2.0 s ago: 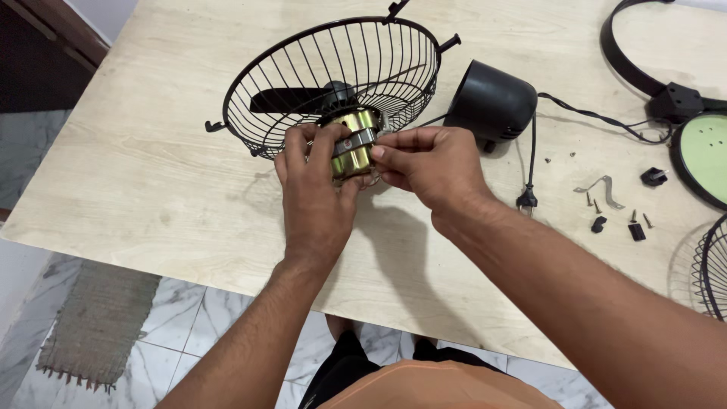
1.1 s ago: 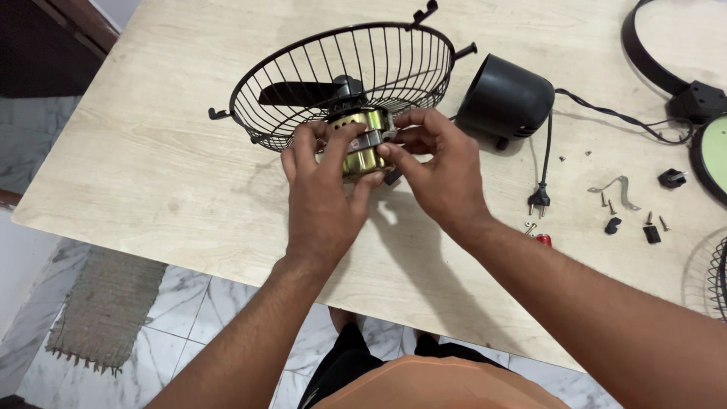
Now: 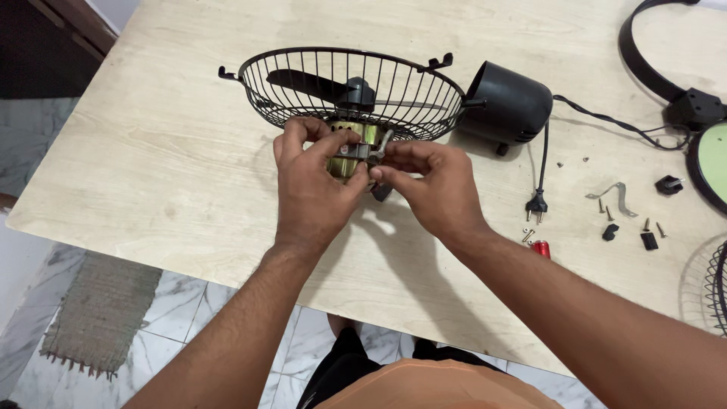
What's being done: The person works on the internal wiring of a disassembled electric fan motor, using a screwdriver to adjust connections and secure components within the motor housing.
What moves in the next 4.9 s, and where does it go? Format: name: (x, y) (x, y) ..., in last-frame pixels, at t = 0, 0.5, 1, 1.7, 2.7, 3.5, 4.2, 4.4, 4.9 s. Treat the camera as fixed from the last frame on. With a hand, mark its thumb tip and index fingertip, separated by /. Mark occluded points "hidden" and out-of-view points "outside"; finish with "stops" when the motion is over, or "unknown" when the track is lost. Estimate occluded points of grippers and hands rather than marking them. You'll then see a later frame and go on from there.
fan motor with wire grille and blades: (352, 108) (356, 102) (357, 102) (350, 120) (351, 114) (349, 64) (344, 63) (339, 59) (352, 68)
left hand: (368, 170)/(357, 143) (362, 163)/(356, 135) (377, 173)/(360, 135) (325, 171)/(331, 148) (352, 165)/(351, 127) (371, 137)/(352, 86) (377, 130)/(358, 87) (376, 128)/(354, 86) (387, 132)/(358, 93)
right hand: (381, 176)/(383, 156) (387, 150)/(385, 154) (383, 146)/(383, 147) (415, 259)/(414, 248) (382, 153)/(386, 153) (392, 108)/(387, 104) (393, 97)/(387, 95) (389, 101)/(385, 91) (395, 120)/(396, 110)

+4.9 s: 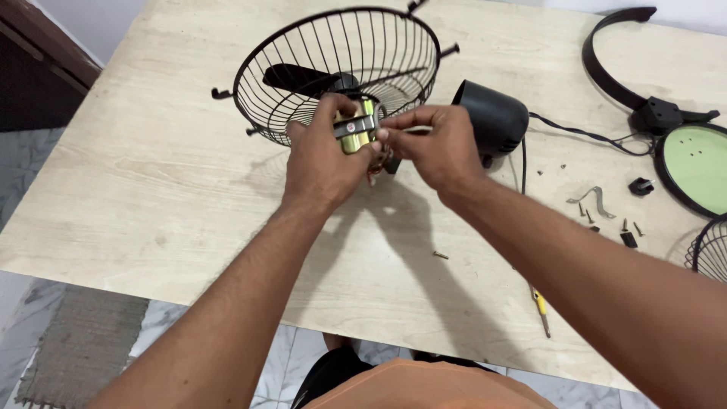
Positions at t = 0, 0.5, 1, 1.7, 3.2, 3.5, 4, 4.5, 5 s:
small brass bolt: (440, 256) (440, 256) (418, 220) (380, 157) (375, 142) (375, 141) (374, 128) (371, 122) (377, 129)
left hand: (378, 147)/(348, 111) (366, 153)/(339, 116) (361, 146)/(333, 121) (361, 141)/(332, 119) (366, 143)/(335, 118) (367, 140)/(338, 116) (359, 131)/(330, 113) stops
right hand: (384, 136)/(384, 127) (376, 148)/(373, 140) (447, 257)/(443, 250) (395, 161)/(389, 154) (382, 137)/(382, 141) (382, 136)/(381, 139) (381, 136)/(378, 125) (380, 129)/(377, 117) (382, 129)/(373, 111)

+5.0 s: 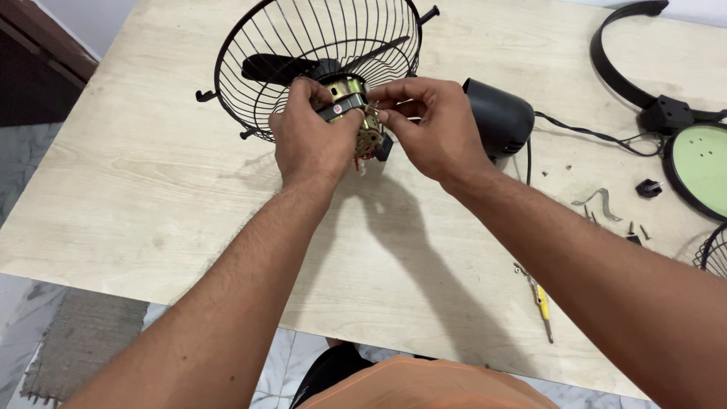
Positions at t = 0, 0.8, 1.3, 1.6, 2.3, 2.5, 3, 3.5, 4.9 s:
fan motor with wire grille and blades: (325, 76) (328, 73) (330, 74) (326, 73) (329, 110) (330, 119) (336, 97) (344, 93) (343, 87)
left hand: (356, 117)/(326, 96) (362, 118)/(330, 99) (365, 116)/(335, 101) (363, 112)/(335, 99) (349, 169)/(330, 128) (351, 169)/(323, 134) (364, 170)/(348, 121) (372, 176)/(351, 125) (372, 170)/(354, 113)
right hand: (381, 116)/(372, 97) (387, 123)/(380, 96) (390, 118)/(381, 76) (378, 127)/(388, 102) (366, 156)/(358, 125) (363, 157)/(358, 132) (369, 148)/(369, 124) (376, 151)/(373, 122) (373, 141)/(370, 120)

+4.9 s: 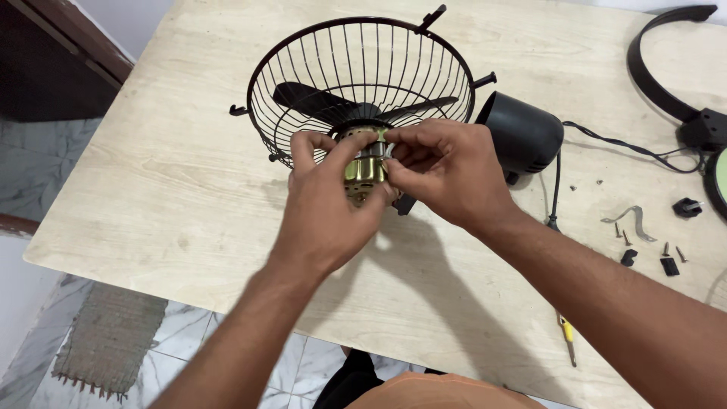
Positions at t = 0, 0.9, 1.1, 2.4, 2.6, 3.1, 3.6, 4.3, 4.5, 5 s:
fan motor with wire grille and blades: (360, 108) (362, 110) (364, 105) (364, 101) (363, 131) (367, 160) (368, 164) (367, 168) (350, 166) (340, 172)
left hand: (388, 192)/(371, 133) (379, 192)/(371, 143) (371, 167)/(372, 138) (361, 165)/(339, 123) (367, 178)/(317, 171) (368, 204)/(379, 205) (371, 203)/(379, 209) (368, 212)/(370, 222) (371, 214)/(365, 214) (346, 213)/(355, 213)
right hand: (390, 163)/(387, 140) (385, 167)/(383, 140) (383, 165)/(383, 139) (373, 163)/(377, 139) (379, 184)/(385, 158) (393, 213)/(397, 188) (397, 214)/(397, 195) (411, 230)/(402, 203) (422, 232)/(413, 207) (558, 257)/(556, 245)

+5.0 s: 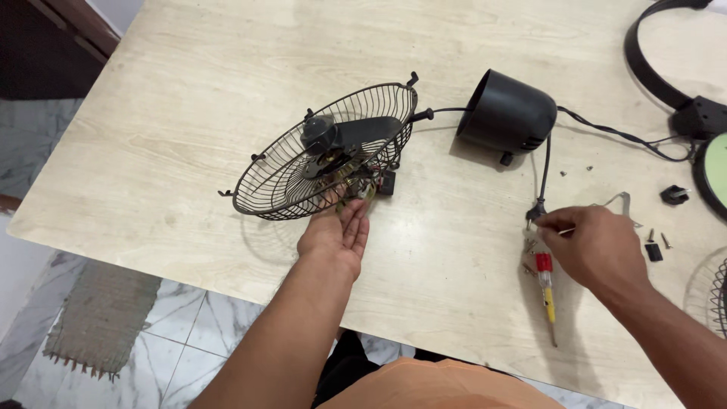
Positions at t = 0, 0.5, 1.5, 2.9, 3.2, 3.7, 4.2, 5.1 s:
fan motor with wire grille and blades: (329, 153) (333, 153) (365, 156) (371, 163) (371, 161) (355, 152) (355, 150) (359, 141)
left hand: (335, 194)/(344, 194) (332, 210)/(345, 196) (368, 207)/(357, 206) (366, 200)/(366, 210) (365, 199)/(363, 211) (355, 199)/(363, 198) (352, 198)/(368, 192) (358, 182)/(363, 183)
right hand: (541, 237)/(541, 226) (516, 246)/(518, 232) (524, 273)/(523, 270) (388, 199)/(387, 198) (391, 209)/(387, 193) (384, 195)/(385, 183) (382, 190)/(383, 186) (384, 186)/(385, 183)

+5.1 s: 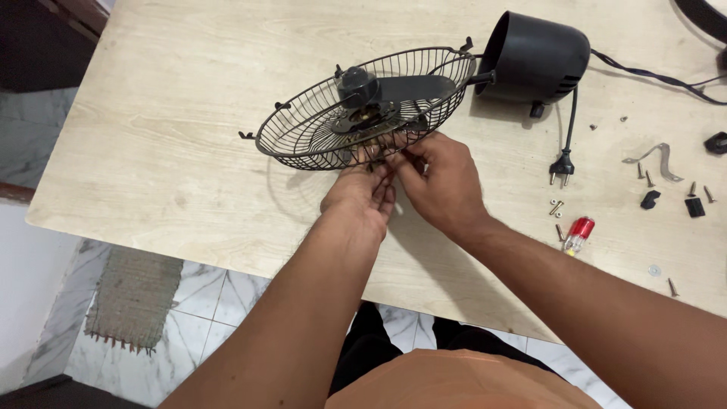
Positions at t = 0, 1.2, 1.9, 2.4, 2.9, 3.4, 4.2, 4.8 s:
right hand: (395, 158)/(396, 155) (390, 159)/(397, 158) (395, 158)/(397, 154) (393, 159)/(390, 146) (396, 155)/(399, 156) (390, 159)/(398, 159) (392, 156)/(402, 151) (450, 155)/(448, 143)

